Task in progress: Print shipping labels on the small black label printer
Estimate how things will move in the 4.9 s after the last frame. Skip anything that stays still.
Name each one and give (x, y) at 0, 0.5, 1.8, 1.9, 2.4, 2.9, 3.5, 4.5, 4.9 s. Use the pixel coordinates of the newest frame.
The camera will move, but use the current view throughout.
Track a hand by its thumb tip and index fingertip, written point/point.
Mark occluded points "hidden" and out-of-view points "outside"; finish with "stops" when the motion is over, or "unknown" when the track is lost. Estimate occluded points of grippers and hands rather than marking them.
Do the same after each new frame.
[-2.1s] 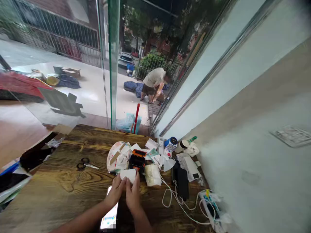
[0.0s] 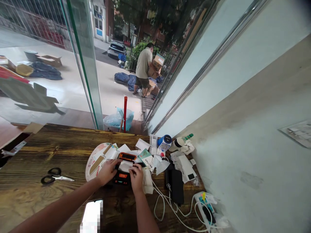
white label paper stack: (126, 167) (127, 179) (126, 192) (125, 192) (126, 190) (126, 181) (120, 187) (125, 164) (125, 166)
left hand: (114, 171)/(122, 163) (126, 189)/(125, 191) (124, 191)/(127, 182) (122, 193)/(129, 185) (114, 206)/(122, 199) (116, 194)/(122, 174) (116, 187)/(113, 174) (116, 161)/(118, 155) (122, 158)/(129, 155)
right hand: (130, 169)/(129, 167) (135, 175)/(133, 175) (139, 185)/(136, 182) (139, 185)/(136, 182) (137, 182)/(136, 180) (124, 189)/(124, 183) unknown

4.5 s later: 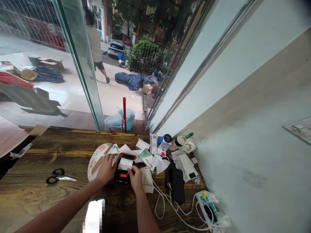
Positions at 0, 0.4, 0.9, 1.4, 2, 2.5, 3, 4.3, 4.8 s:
white label paper stack: (126, 164) (126, 166) (125, 168) (126, 168) (125, 175) (126, 177) (123, 182) (128, 182) (129, 186)
left hand: (116, 161)/(119, 156) (123, 158)/(129, 155) (122, 160)/(128, 160) (121, 161)/(122, 163) (127, 176)/(127, 176) (121, 170)/(119, 180) (126, 190)/(129, 185) (119, 201)/(119, 201) (120, 199)/(125, 191)
right hand: (128, 168)/(128, 172) (130, 168)/(131, 164) (130, 168)/(128, 169) (131, 169)/(130, 169) (131, 169)/(129, 171) (134, 170)/(133, 171) (133, 178)/(132, 177) (139, 176)/(137, 176) (141, 173)/(137, 174)

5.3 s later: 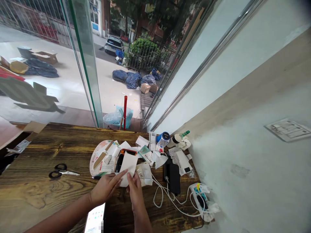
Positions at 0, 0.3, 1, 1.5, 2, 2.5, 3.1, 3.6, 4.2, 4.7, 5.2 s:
white label paper stack: (128, 169) (126, 174) (127, 163) (127, 162) (127, 163) (126, 164) (128, 161) (128, 162) (128, 162) (129, 161) hidden
black and orange label printer: (124, 160) (124, 160) (124, 160) (124, 160) (127, 164) stops
left hand: (120, 180)/(128, 167) (122, 183)/(127, 168) (124, 161)/(123, 164) (121, 161)/(123, 160) (127, 157)/(130, 150) (119, 157)/(121, 156) (124, 158)/(126, 153) (122, 163)/(128, 159) (126, 163)/(127, 160) (126, 160)/(127, 159) (123, 164)/(126, 164)
right hand: (130, 171)/(130, 172) (128, 177)/(132, 173) (131, 164)/(130, 164) (131, 165)/(130, 161) (131, 162)/(129, 161) (131, 166)/(128, 166) (131, 165)/(128, 166) (129, 166)/(128, 167) stops

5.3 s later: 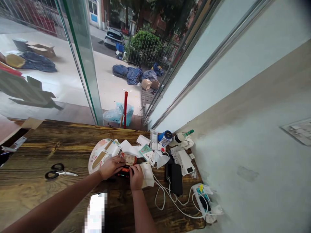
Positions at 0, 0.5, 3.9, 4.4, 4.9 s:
black and orange label printer: (127, 166) (127, 165) (119, 192) stops
smartphone with lit screen: (96, 214) (96, 214) (104, 221) (104, 224) hidden
left hand: (123, 167)/(125, 166) (122, 166)/(126, 165) (88, 232)/(98, 196) (85, 229)/(100, 197) unknown
right hand: (131, 167)/(129, 168) (131, 167)/(129, 167) outside/(119, 210) outside/(116, 210) outside/(113, 220)

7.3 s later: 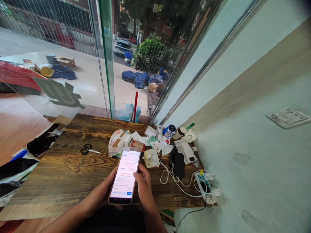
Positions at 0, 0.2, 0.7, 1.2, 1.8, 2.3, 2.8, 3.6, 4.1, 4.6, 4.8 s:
right hand: (134, 173)/(133, 163) (128, 194)/(127, 169) (132, 175)/(129, 171) (132, 180)/(141, 159) (126, 182)/(127, 162) (132, 176)/(129, 169) (127, 194)/(127, 169) (130, 166)/(133, 159) (139, 171)/(133, 165) (132, 187)/(134, 170) (131, 194)/(131, 170)

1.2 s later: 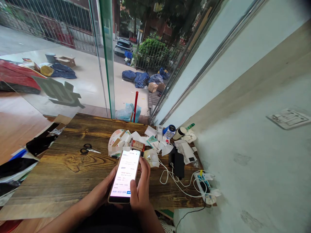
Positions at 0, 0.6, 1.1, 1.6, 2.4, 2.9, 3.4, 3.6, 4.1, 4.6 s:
left hand: (119, 168)/(121, 162) (119, 168)/(122, 163) (119, 169)/(125, 164) (118, 168)/(127, 165) (120, 174)/(128, 165) unknown
right hand: (132, 180)/(141, 159) (125, 182)/(127, 162) (132, 177)/(128, 169) (127, 195)/(127, 169) (130, 167)/(133, 159) (139, 171)/(133, 165) (132, 187)/(134, 170) (130, 194)/(131, 170) (133, 191)/(131, 170) (133, 189)/(131, 170)

